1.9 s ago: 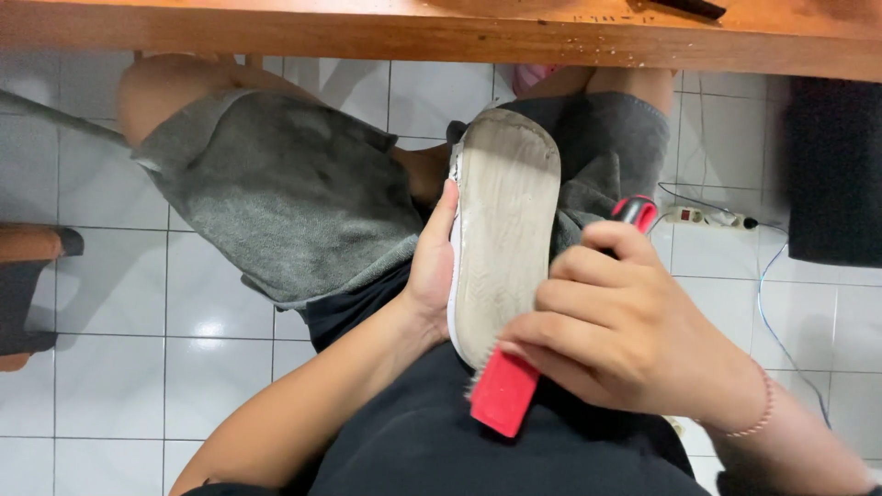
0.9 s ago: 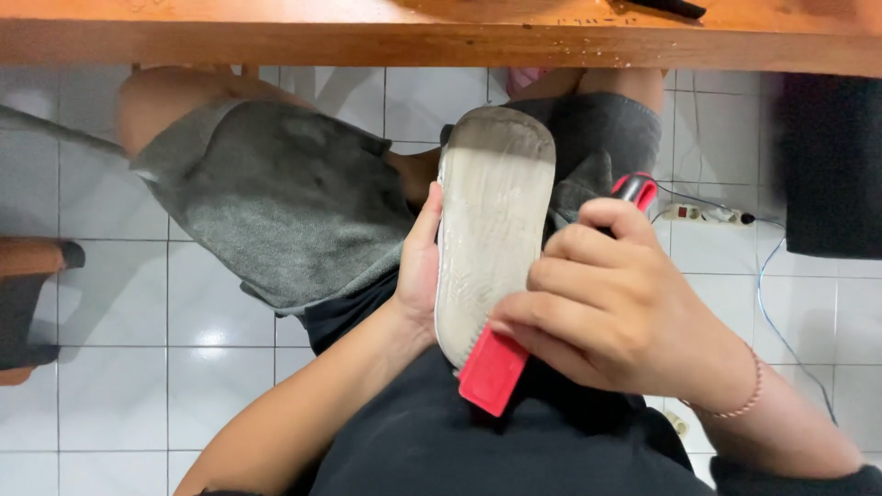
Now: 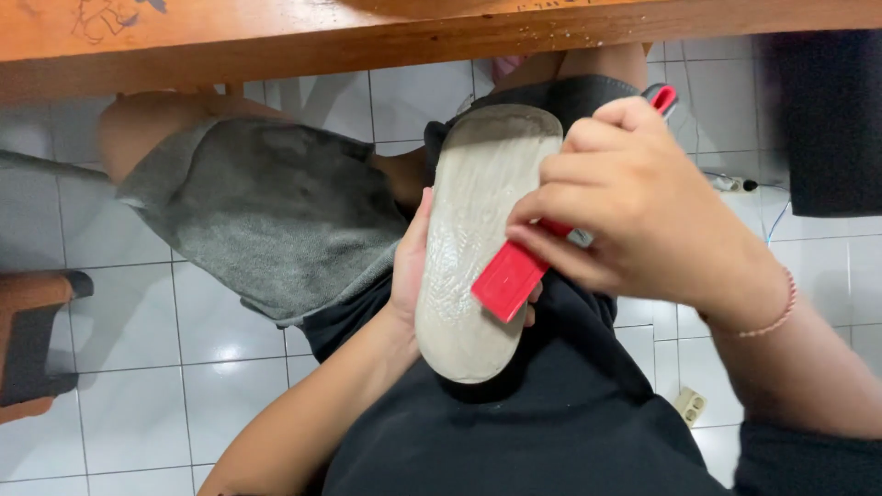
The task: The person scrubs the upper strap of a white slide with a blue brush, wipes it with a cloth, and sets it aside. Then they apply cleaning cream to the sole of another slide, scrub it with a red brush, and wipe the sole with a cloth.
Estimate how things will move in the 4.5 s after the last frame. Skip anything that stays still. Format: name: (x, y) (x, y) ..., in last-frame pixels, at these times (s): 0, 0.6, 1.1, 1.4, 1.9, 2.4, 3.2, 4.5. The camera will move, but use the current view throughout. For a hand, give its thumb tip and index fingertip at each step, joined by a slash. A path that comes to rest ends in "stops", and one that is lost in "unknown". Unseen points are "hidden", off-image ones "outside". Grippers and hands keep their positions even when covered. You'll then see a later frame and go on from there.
white Adidas slide sandal: (485, 241) (482, 239) (489, 237) (490, 241) (499, 246) (513, 249) (520, 265) (494, 242)
red scrub brush with black grip: (562, 220) (570, 246) (504, 238) (553, 200) (551, 266) (619, 111) (551, 124) (580, 217)
left hand: (432, 190)/(529, 205) (424, 193)/(524, 203) (434, 187)/(513, 183) (432, 185)/(521, 187) (443, 193)/(536, 202) (462, 189)/(566, 235) (474, 200)/(550, 224) (433, 186)/(532, 198)
right hand: (494, 246)/(519, 244) (503, 270)/(524, 266) (456, 251)/(479, 252) (495, 224)/(517, 226) (508, 261)/(527, 260) (546, 132)/(560, 136) (496, 120)/(516, 126) (512, 225)/(535, 229)

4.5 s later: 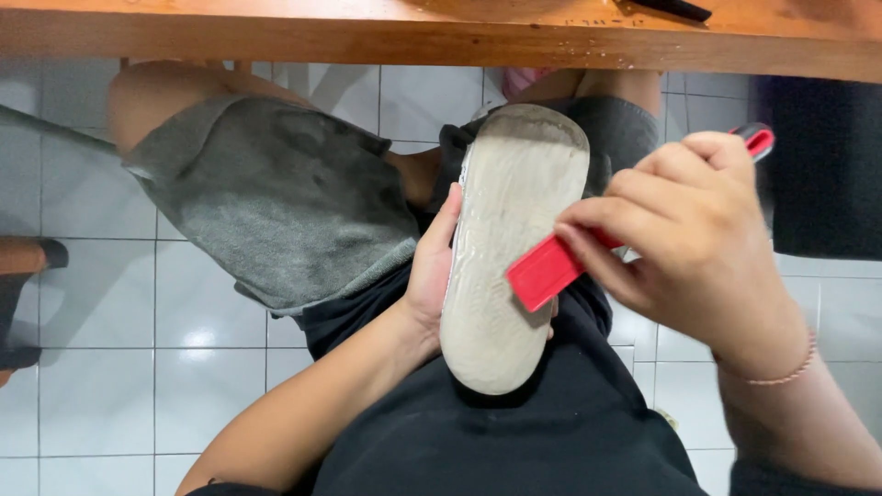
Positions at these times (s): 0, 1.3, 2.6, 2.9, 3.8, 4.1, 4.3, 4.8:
white Adidas slide sandal: (513, 248) (528, 268) (513, 254) (517, 256) (516, 268) (513, 264) (517, 263) (491, 248)
red scrub brush with black grip: (617, 231) (727, 121) (568, 215) (583, 264) (756, 134) (770, 71) outside outside
left hand: (458, 186)/(556, 209) (472, 199)/(581, 286) (477, 194)/(561, 215) (467, 191)/(569, 229) (460, 197)/(573, 273) (461, 192)/(566, 282) (463, 192)/(569, 263) (442, 190)/(545, 237)
right hand: (548, 232)/(570, 239) (642, 130)/(654, 138) (512, 230)/(531, 227) (542, 241)/(554, 247) (695, 106)/(699, 120) (801, 45)/(750, 28) outside outside

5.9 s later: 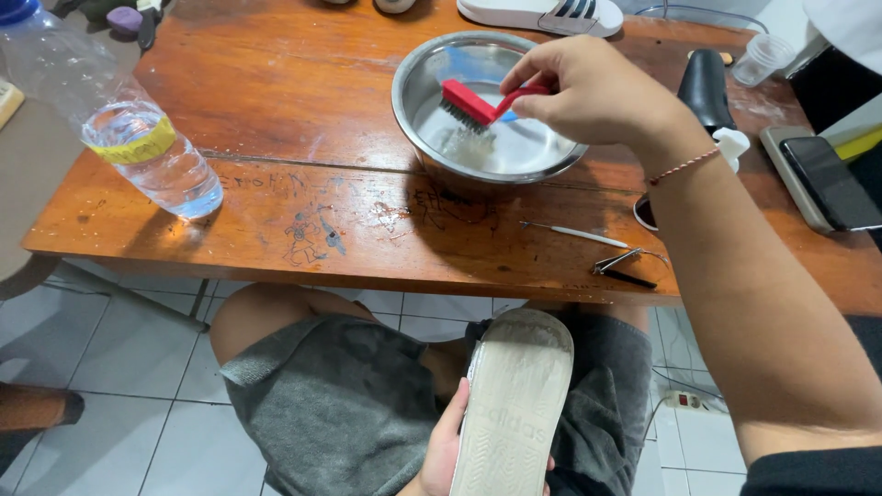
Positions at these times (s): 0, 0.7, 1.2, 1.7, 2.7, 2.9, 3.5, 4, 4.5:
white Adidas slide sandal: (511, 424) (513, 432) (509, 441) (471, 435) (524, 427) (532, 434) (543, 389) (564, 384) (550, 376)
red scrub brush with black grip: (515, 96) (558, 72) (450, 227) (472, 238) stops
small grey wiping cloth: (593, 424) (593, 424) (593, 424) (567, 408) (784, 363) (668, 315) (553, 440) (790, 344) (609, 401)
left hand: (464, 380)/(557, 424) (468, 379)/(559, 439) (462, 377)/(558, 435) (417, 374)/(522, 427) (458, 380)/(568, 446) (493, 392)/(556, 423) (504, 339)/(573, 387) (531, 361)/(595, 397) (519, 360)/(575, 367)
right hand: (516, 106)/(503, 100) (568, 84)/(525, 64) (491, 247)/(456, 239) (537, 433)/(541, 358) (820, 397)/(836, 341) (683, 348)/(679, 313) outside (798, 317)/(839, 337) outside/(541, 439)

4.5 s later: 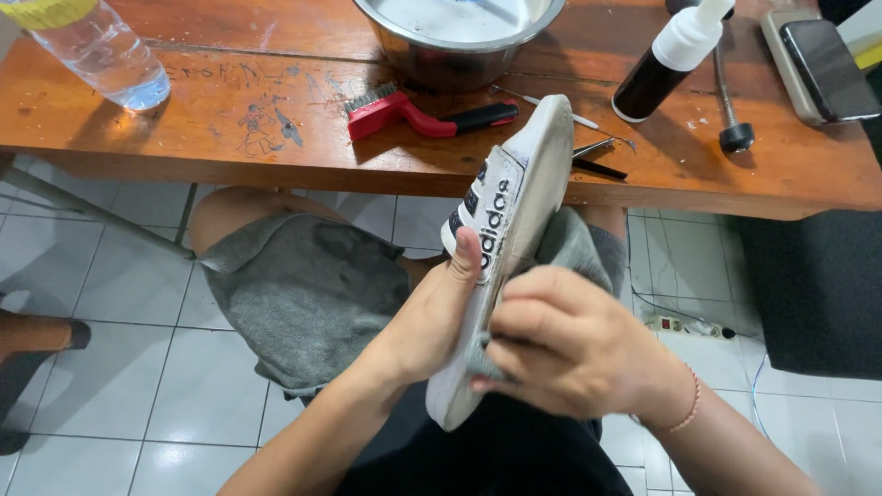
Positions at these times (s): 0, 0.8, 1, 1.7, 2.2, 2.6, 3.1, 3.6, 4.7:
white Adidas slide sandal: (504, 259) (486, 231) (471, 204) (409, 166) (386, 156) (411, 163) (386, 178) (386, 169) (504, 258)
small grey wiping cloth: (558, 276) (499, 314) (526, 360) (636, 288) (633, 298) (595, 296) (546, 301) (630, 301) (504, 354)
left hand: (465, 232)/(535, 257) (419, 195)/(536, 229) (386, 170)/(519, 172) (299, 155)/(437, 100) (257, 149)/(445, 117) (281, 177)/(428, 94) (302, 264)/(320, 144) (304, 252)/(369, 133) (423, 238)/(523, 227)
right hand: (486, 385)/(491, 315) (459, 447)/(458, 394) (483, 467)/(481, 457) (712, 298)/(631, 224) (636, 329)/(647, 251) (596, 286)/(635, 284) (561, 256)/(551, 232) (688, 287)/(705, 262) (459, 413)/(475, 381)

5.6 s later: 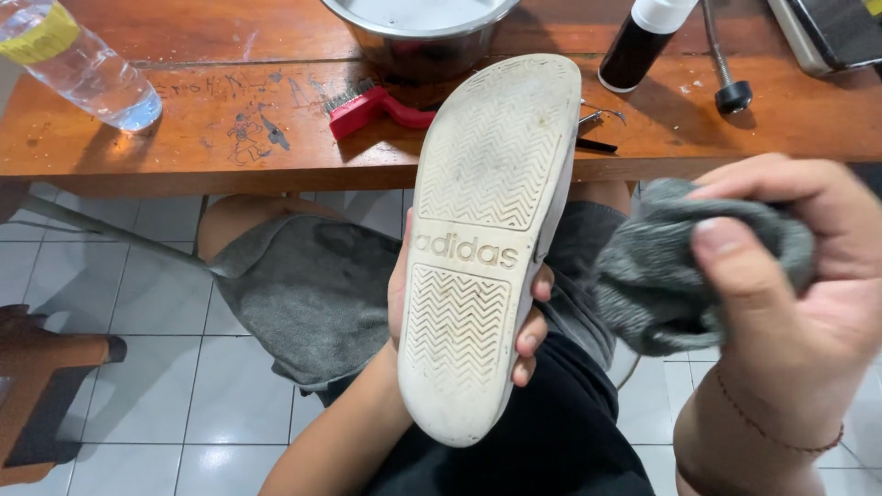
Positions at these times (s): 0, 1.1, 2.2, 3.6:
white Adidas slide sandal: (482, 245) (456, 218) (384, 192) (467, 232)
small grey wiping cloth: (689, 269) (581, 321) (565, 424) (568, 310)
left hand: (411, 210)/(531, 219) (367, 198)/(512, 207) (303, 205)/(442, 166) (380, 244)/(515, 242)
right hand: (710, 226)/(718, 204) (558, 293)/(558, 284) (546, 413)/(535, 397) (578, 271)/(574, 258)

